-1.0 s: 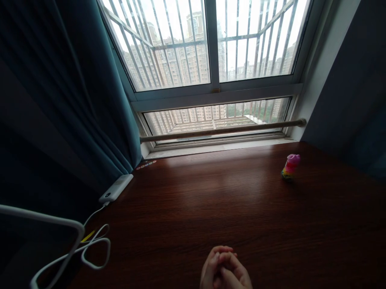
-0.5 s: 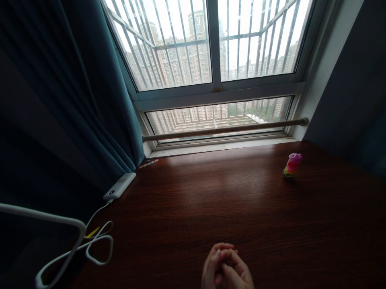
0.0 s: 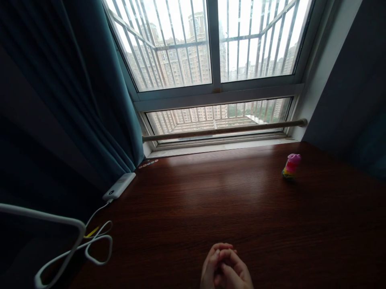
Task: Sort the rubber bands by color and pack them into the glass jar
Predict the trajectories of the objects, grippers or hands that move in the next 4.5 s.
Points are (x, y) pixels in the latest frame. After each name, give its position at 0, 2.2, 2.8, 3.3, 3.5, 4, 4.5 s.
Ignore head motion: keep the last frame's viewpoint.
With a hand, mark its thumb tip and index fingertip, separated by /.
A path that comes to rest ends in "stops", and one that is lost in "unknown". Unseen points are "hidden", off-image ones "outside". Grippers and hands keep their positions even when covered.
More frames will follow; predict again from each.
clear jar of colorful rubber bands: (290, 169) (290, 169) (290, 169) (284, 171) (255, 172) (223, 191) (214, 208)
pink-purple jar lid: (294, 158) (294, 158) (294, 158) (288, 158) (270, 159) (235, 181) (235, 186)
left hand: (218, 250)/(226, 248) (219, 250)/(226, 249) (225, 252)/(226, 251) (227, 252)/(229, 255) (230, 225)/(229, 213) (229, 198)/(227, 190) (228, 204)/(228, 204)
right hand: (220, 262)/(217, 260) (219, 262)/(217, 261) (280, 168)/(279, 161) (281, 161)/(284, 159) (260, 162)/(262, 161) (226, 181)/(234, 186) (227, 191)/(225, 184)

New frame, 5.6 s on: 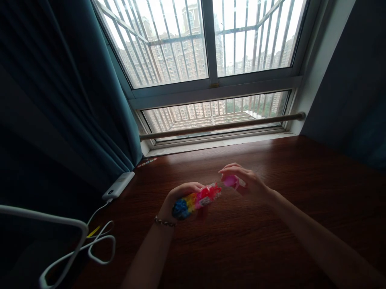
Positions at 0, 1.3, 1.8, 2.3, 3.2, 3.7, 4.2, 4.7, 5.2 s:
clear jar of colorful rubber bands: (196, 201) (160, 178) (169, 174) (173, 173) (178, 175) (174, 175) (174, 175) (185, 172) (183, 171)
pink-purple jar lid: (232, 181) (197, 175) stops
bunch of red rubber bands: (212, 192) (166, 180) (175, 179) (176, 174) (185, 176) (193, 181) (186, 196) stops
bunch of pink rubber bands: (202, 197) hidden hidden hidden hidden (176, 176) (176, 176) (190, 173) (188, 173)
left hand: (203, 191)/(212, 201) (160, 180)/(168, 176) (168, 177)/(179, 175) (175, 178)/(181, 169) (182, 177)/(187, 171) (177, 178)/(182, 173) (175, 177)/(182, 172) (189, 176)/(185, 159) (181, 169)/(176, 160)
right hand: (231, 185)/(222, 171) (209, 229)/(207, 213) (194, 196)/(192, 196) (187, 185)/(185, 172) (188, 183)/(189, 185) (190, 184)/(192, 183) (188, 189)/(186, 178) (194, 176)/(192, 175) (191, 181)/(188, 174)

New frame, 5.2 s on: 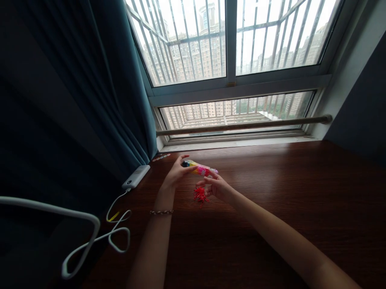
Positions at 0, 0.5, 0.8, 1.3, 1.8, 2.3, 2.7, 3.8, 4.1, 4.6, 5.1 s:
clear jar of colorful rubber bands: (198, 168) (193, 165) (194, 166) (194, 166) (185, 167) (185, 168) (191, 169) (191, 172) (190, 172) (183, 170) (187, 167)
bunch of red and pink rubber bands: (206, 172) (205, 173) (208, 174) (208, 174) (205, 182) (203, 202) stops
bunch of pink rubber bands: (202, 170) (199, 169) (200, 170) (201, 171) (190, 170) (190, 172) (196, 171) (200, 176) (204, 179) (203, 192) (200, 199)
left hand: (196, 166)/(191, 157) (192, 159)/(187, 158) (191, 160)/(186, 158) (190, 160)/(187, 158) (179, 160)/(178, 158) (178, 162)/(176, 158) (184, 162)/(182, 160) (181, 166)/(179, 161) (181, 166)/(179, 162) (173, 165)/(172, 158) (181, 166)/(182, 152)
right hand: (205, 178)/(202, 171) (204, 177)/(201, 175) (204, 178)/(202, 175) (204, 178)/(204, 177) (202, 184)/(202, 183) (201, 186)/(202, 189) (202, 184)/(202, 172) (202, 183)/(200, 184) (202, 183)/(202, 185) (200, 194)/(201, 190) (201, 189)/(200, 189)

